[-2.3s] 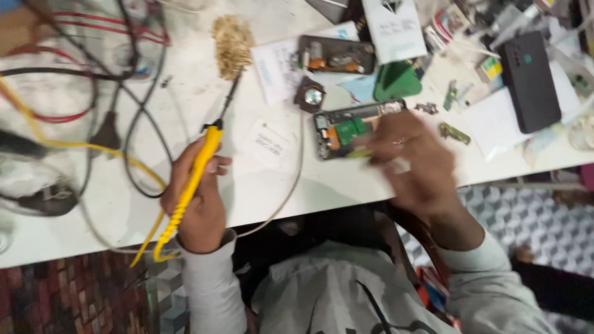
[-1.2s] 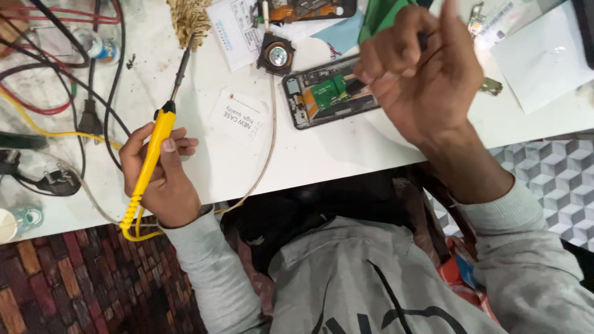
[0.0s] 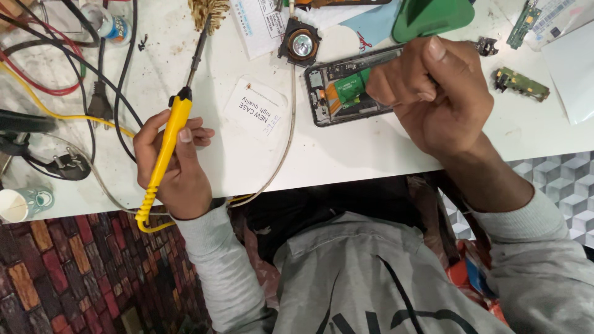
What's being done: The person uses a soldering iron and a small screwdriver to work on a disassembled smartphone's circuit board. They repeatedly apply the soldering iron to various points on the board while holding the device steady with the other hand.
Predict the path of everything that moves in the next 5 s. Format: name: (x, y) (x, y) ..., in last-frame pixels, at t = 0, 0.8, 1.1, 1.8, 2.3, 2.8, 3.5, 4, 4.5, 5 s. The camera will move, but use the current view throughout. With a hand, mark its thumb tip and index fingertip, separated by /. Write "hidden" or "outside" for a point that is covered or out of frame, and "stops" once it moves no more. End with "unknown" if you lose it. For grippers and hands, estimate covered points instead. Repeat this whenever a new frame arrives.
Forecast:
black and green screwdriver: hidden (391, 115) (389, 120) (411, 118) (379, 140) (382, 137) (401, 126) (421, 125) (451, 122) (440, 141)
small square green circuit board: (352, 87) (352, 87) (356, 93) (355, 97) (353, 98) (358, 94) (373, 86) (401, 84) (399, 82) (389, 92)
right hand: (439, 43)/(431, 97) (414, 126)/(405, 98) (404, 131)/(400, 109) (425, 130)/(417, 108) (396, 161)/(387, 137) (383, 151)/(392, 125) (411, 144)/(417, 124) (437, 140)/(434, 119) (468, 132)/(464, 114) (454, 152)/(452, 131)

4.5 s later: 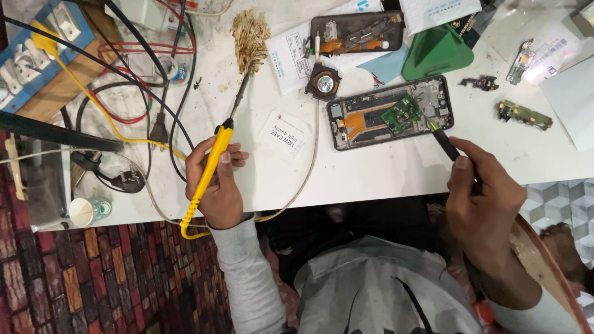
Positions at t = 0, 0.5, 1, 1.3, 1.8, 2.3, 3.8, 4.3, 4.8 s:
black and green screwdriver: (447, 147) (439, 163) (431, 163) (411, 165) (361, 107) (358, 74) (348, 82) (353, 76) (369, 55)
small square green circuit board: (402, 114) (394, 122) (392, 123) (396, 119) stops
small black speaker with silver cone: (324, 83) (324, 83) (324, 83) (324, 83) (324, 83) (324, 83) (313, 85) (315, 82) (310, 81)
right hand: (462, 155)/(458, 140) (452, 172)/(449, 154) (445, 175)/(440, 156) (423, 178)/(418, 154) (381, 126)/(367, 104) (373, 81)/(365, 63) (367, 85)/(352, 74) (372, 74)/(358, 66) (384, 54)/(368, 44)

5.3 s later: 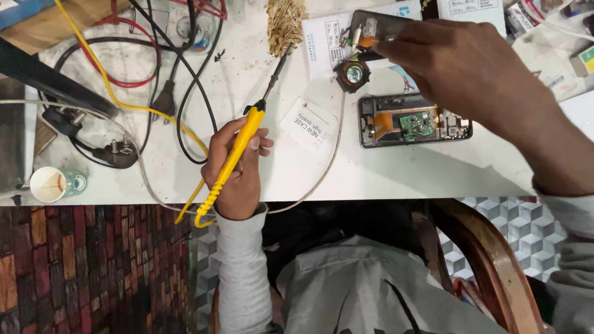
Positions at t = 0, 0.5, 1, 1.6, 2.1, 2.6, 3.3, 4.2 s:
black and green screwdriver: (375, 55) (416, 85) (420, 113) (425, 125) (417, 130) (397, 105) (385, 96) (410, 92)
small black speaker with silver cone: (353, 73) (359, 86) (361, 77) (361, 77) (361, 77) (361, 77) (356, 75) (351, 107)
left hand: (255, 137)/(243, 119) (255, 137)/(244, 118) (254, 132)/(241, 115) (258, 133)/(240, 127) (260, 137)/(240, 133) (260, 137)/(242, 134) (260, 134)/(242, 132) (256, 141)/(241, 128)
right hand: (413, 63)/(384, 43) (448, 93)/(426, 76) (434, 121)/(432, 103) (443, 140)/(446, 126) (436, 143)/(434, 126) (416, 123)/(411, 100) (404, 116)/(396, 91) (437, 72)/(428, 86)

